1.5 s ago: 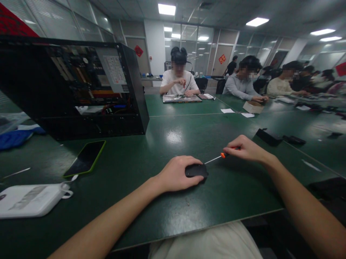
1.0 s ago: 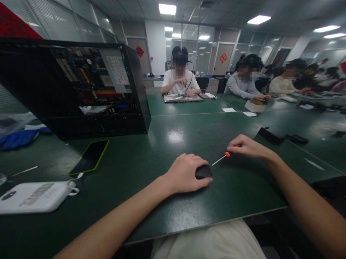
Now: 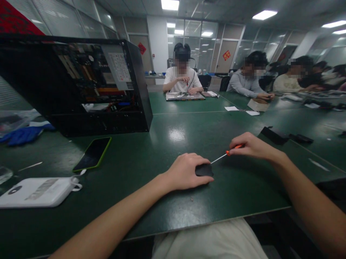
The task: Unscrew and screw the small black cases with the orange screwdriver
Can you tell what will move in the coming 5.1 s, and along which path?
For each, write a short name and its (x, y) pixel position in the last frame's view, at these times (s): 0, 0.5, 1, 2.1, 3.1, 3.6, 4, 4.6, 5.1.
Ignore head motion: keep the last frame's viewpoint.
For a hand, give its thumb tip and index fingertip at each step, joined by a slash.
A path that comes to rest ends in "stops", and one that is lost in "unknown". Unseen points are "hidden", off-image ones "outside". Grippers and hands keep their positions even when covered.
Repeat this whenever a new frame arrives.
orange and black screwdriver: (229, 153) (218, 151) (219, 154) (216, 154) (221, 166) (223, 172) (224, 176) (225, 171) (223, 172)
small black case with green circuit board: (201, 173) (199, 177) (198, 178) (197, 178) (200, 177) (199, 173) (198, 174) (198, 167) (200, 165)
flat black case lid: (201, 169) (199, 173) (198, 174) (197, 174) (200, 173) (199, 169) (198, 169) (198, 162) (200, 161)
left hand: (214, 182)/(212, 166) (212, 190)/(210, 172) (211, 191)/(210, 175) (209, 195)/(208, 174) (212, 188)/(210, 171) (210, 181)/(208, 167) (196, 179)/(198, 165) (196, 171)/(196, 159) (200, 171)/(198, 158)
right hand: (228, 154)/(229, 156) (215, 152)/(223, 149) (216, 155)/(228, 148) (210, 152)/(218, 155) (218, 168)/(225, 171) (225, 179)/(218, 174) (225, 181)/(219, 176) (227, 178)/(221, 173) (227, 178)/(220, 171)

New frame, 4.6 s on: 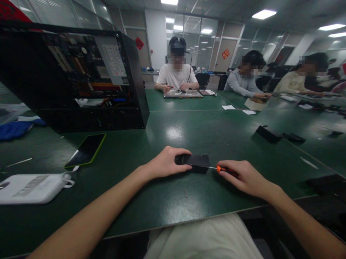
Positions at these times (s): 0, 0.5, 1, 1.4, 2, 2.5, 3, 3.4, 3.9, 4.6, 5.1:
orange and black screwdriver: (220, 168) (217, 169) (212, 169) (213, 166) (212, 166) (210, 168) (210, 169) (209, 169) (211, 167) (220, 162) (207, 144)
flat black case lid: (194, 160) (196, 158) (195, 158) (196, 159) (198, 159) (196, 159) (196, 159) (196, 159) (197, 158) (191, 143) (183, 151)
left hand: (191, 169)/(192, 157) (195, 168)/(194, 155) (192, 169)/(194, 154) (193, 170)/(195, 155) (195, 169)/(196, 155) (194, 168)/(195, 155) (189, 168)/(194, 155) (188, 166)/(194, 155) (192, 166)/(197, 151) (187, 144)/(189, 148) (182, 146)/(183, 147)
right hand: (222, 175)/(216, 171) (221, 175)/(215, 168) (215, 175)/(213, 170) (216, 172)/(215, 170) (214, 172)/(214, 170) (212, 173)/(217, 169) (215, 174)/(212, 171) (215, 174)/(212, 172) (215, 173)/(211, 170) (222, 168)/(217, 163) (210, 151)/(202, 145)

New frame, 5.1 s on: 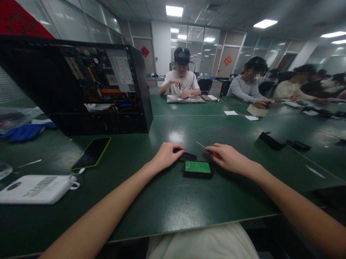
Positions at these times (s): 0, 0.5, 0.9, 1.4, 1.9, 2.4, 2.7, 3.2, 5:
orange and black screwdriver: (209, 150) (202, 157) stops
small black case with green circuit board: (197, 169) (198, 169) (214, 165) (306, 160) (306, 162) (304, 169) stops
flat black case lid: (185, 156) (186, 158) (186, 158) (185, 158) (182, 152) (191, 156) (202, 152) (308, 158) (303, 164)
left hand: (184, 151)/(186, 151) (175, 151)/(179, 149) (177, 155)/(180, 154) (176, 154)/(175, 155) (176, 143)/(176, 143) (183, 147)/(186, 143) (184, 146)/(185, 144) (187, 149)/(189, 150) (187, 151)/(189, 153)
right hand: (212, 156)/(204, 150) (205, 163)/(201, 152) (218, 171)/(211, 153) (301, 161)/(312, 156) (276, 150)/(276, 142) (193, 149)/(183, 147) (206, 146)/(197, 142) (312, 157)/(317, 155) (297, 153)/(301, 154)

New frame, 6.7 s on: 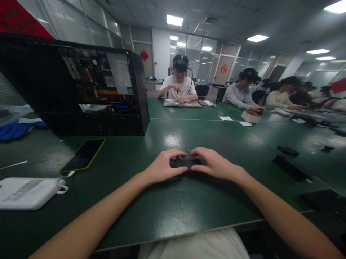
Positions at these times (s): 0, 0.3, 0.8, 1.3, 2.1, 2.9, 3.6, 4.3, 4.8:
orange and black screwdriver: (195, 158) (195, 158) (200, 162) (207, 144) (205, 150) (202, 150) (195, 158) (206, 161) (221, 159)
small black case with green circuit board: (185, 165) (188, 167) (188, 169) (189, 170) (191, 172) (187, 172) (188, 172) stops
flat black case lid: (185, 162) (188, 163) (189, 165) (189, 165) (191, 168) (187, 168) (188, 168) (188, 168) (190, 169)
left hand: (187, 169)/(189, 158) (189, 168)/(190, 160) (190, 171)/(192, 162) (194, 172)/(196, 163) (197, 175)/(198, 165) (185, 179)/(190, 166) (188, 178)/(191, 165) (185, 179)/(191, 166) (201, 179)/(200, 167)
right hand: (193, 168)/(192, 158) (203, 163)/(201, 159) (204, 169)/(199, 162) (215, 138)/(212, 136) (212, 137)/(210, 136) (201, 143)/(200, 140) (197, 147)/(196, 144) (215, 163)/(208, 160) (226, 161)/(218, 159)

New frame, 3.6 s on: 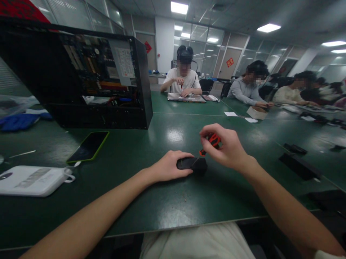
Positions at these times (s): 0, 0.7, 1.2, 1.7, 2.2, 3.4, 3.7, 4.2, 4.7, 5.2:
orange and black screwdriver: (203, 152) (213, 156) (226, 154) (224, 156) (223, 166) (229, 165) (229, 167) (228, 176) (219, 177) (214, 173)
left hand: (192, 173)/(195, 160) (188, 173)/(195, 161) (205, 174)/(204, 162) (204, 173)/(203, 162) (204, 175)/(202, 162) (205, 179)/(205, 166) (204, 179)/(205, 166) (205, 178)/(204, 165) (202, 178)/(202, 163) (195, 170)/(195, 158)
right hand: (203, 141)/(202, 138) (220, 158)/(213, 155) (231, 157)/(223, 154) (229, 160)/(221, 156) (227, 174)/(224, 167) (232, 171)/(224, 171) (233, 172)/(224, 173) (232, 184)/(219, 176) (218, 182)/(209, 173) (214, 178)/(208, 173)

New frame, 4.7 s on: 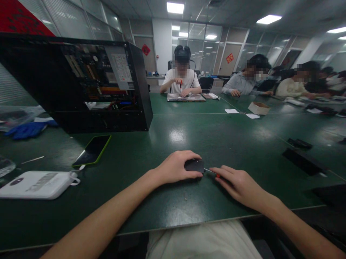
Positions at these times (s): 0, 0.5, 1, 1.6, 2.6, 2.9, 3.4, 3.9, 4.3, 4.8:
orange and black screwdriver: (218, 176) (213, 172) (210, 169) (217, 170) (216, 170) (216, 146) (203, 150) stops
small black case with green circuit board: (192, 168) (193, 166) (192, 164) (194, 163) (195, 165) (196, 165) (201, 171) stops
flat black case lid: (192, 165) (193, 161) (192, 159) (194, 158) (195, 160) (196, 161) (201, 166) (195, 150) (184, 156) (185, 157)
left hand: (201, 177)/(202, 162) (194, 170)/(195, 158) (191, 168)/(192, 157) (194, 167)/(193, 157) (193, 169)/(194, 156) (194, 169)/(195, 157) (196, 174)/(202, 165) (187, 149)/(189, 155) (180, 150)/(182, 151) (180, 153)/(181, 152)
right hand: (218, 180)/(209, 172) (214, 177)/(208, 172) (209, 173)/(206, 171) (217, 173)/(214, 171) (218, 175)/(213, 170) (219, 153)/(213, 148) (207, 152)/(203, 149) (209, 151)/(205, 150) (202, 186)/(193, 163) (201, 182)/(193, 161)

